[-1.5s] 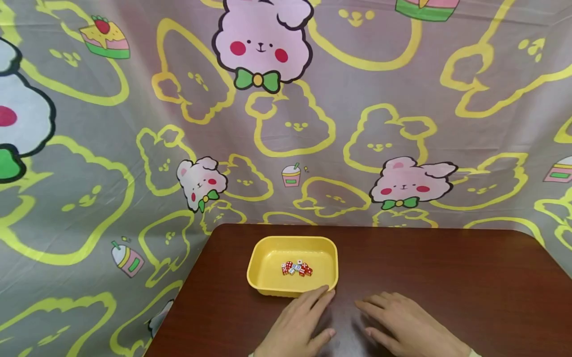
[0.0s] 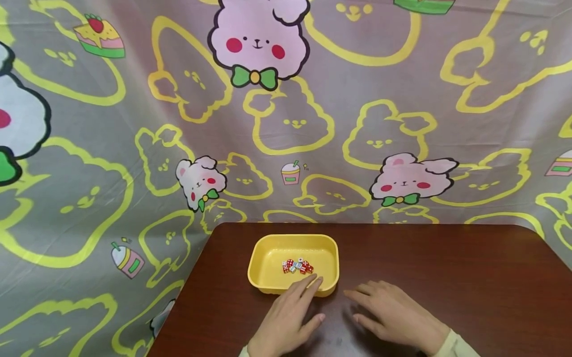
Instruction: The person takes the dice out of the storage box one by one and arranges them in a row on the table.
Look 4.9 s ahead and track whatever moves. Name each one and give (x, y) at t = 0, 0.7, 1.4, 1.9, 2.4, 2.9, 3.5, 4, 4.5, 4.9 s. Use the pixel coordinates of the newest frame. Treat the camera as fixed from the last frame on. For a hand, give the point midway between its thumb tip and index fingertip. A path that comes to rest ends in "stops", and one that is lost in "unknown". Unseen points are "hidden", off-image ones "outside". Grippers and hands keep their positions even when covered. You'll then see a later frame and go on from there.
left hand: (324, 298) (318, 294) (310, 288) (302, 283) (298, 280) (290, 275) (282, 272) (278, 270) (274, 268) (269, 266)
right hand: (346, 307) (346, 303) (342, 299) (341, 297) (338, 294) (336, 292) (330, 286) (324, 279) (322, 274) (319, 273)

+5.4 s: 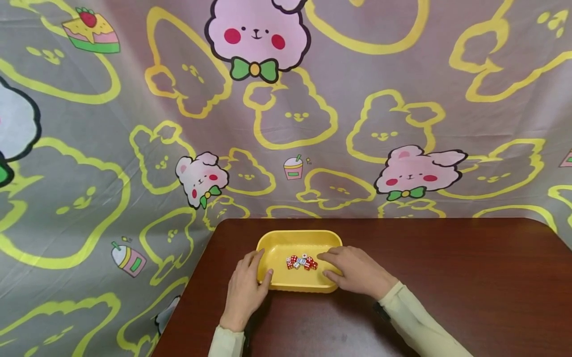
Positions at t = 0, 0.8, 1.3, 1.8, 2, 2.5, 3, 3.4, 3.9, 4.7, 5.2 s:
right hand: (321, 267) (319, 262) (313, 257) (308, 255) (307, 254) (305, 253) (300, 253) (297, 250) (295, 250) (295, 250) (300, 255)

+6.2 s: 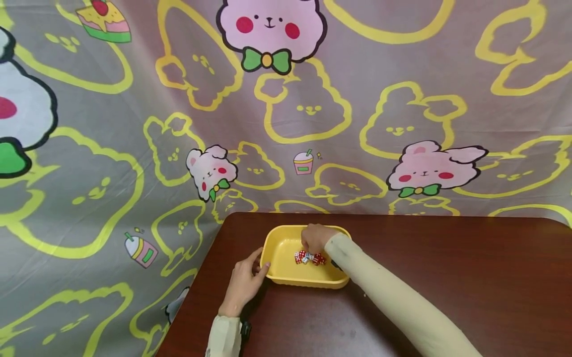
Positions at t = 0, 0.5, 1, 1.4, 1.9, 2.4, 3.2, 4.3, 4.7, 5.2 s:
white die: hidden hidden hidden hidden hidden hidden (319, 244) (340, 240) (349, 240) (355, 243)
right hand: (314, 248) (314, 248) (314, 247) (314, 244) (313, 244) (311, 246) (321, 243) (341, 243) (349, 242) (357, 244)

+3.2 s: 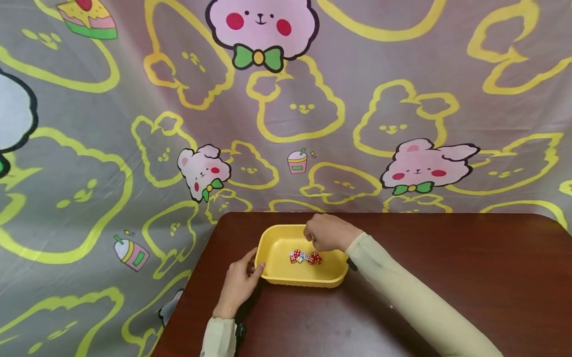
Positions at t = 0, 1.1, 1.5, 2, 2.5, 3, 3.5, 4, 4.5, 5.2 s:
white die: (314, 243) (335, 239) (343, 239) (349, 242) (355, 246) (359, 253) (361, 258) stops
right hand: (316, 242) (335, 242) (343, 241) (352, 242) (359, 246) (361, 252) (362, 258) stops

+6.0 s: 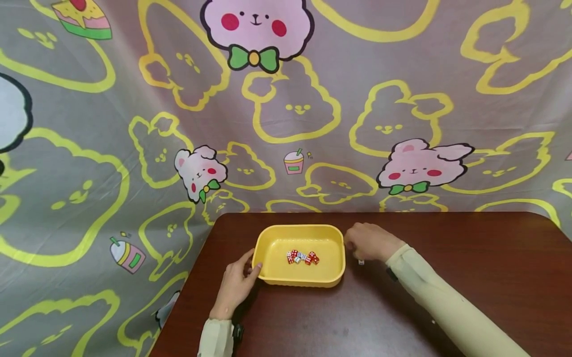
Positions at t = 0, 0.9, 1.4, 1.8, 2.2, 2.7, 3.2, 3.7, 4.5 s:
right hand: (357, 252) (345, 244) (334, 243) (326, 245) (316, 246) (308, 247) (301, 247) (295, 248) (287, 249)

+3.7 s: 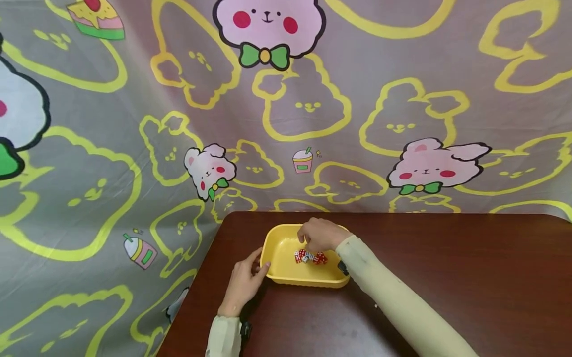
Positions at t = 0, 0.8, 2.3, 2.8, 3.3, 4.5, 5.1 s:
right hand: (304, 248) (295, 249) (295, 257) (295, 257) (294, 256) (296, 249) (305, 245)

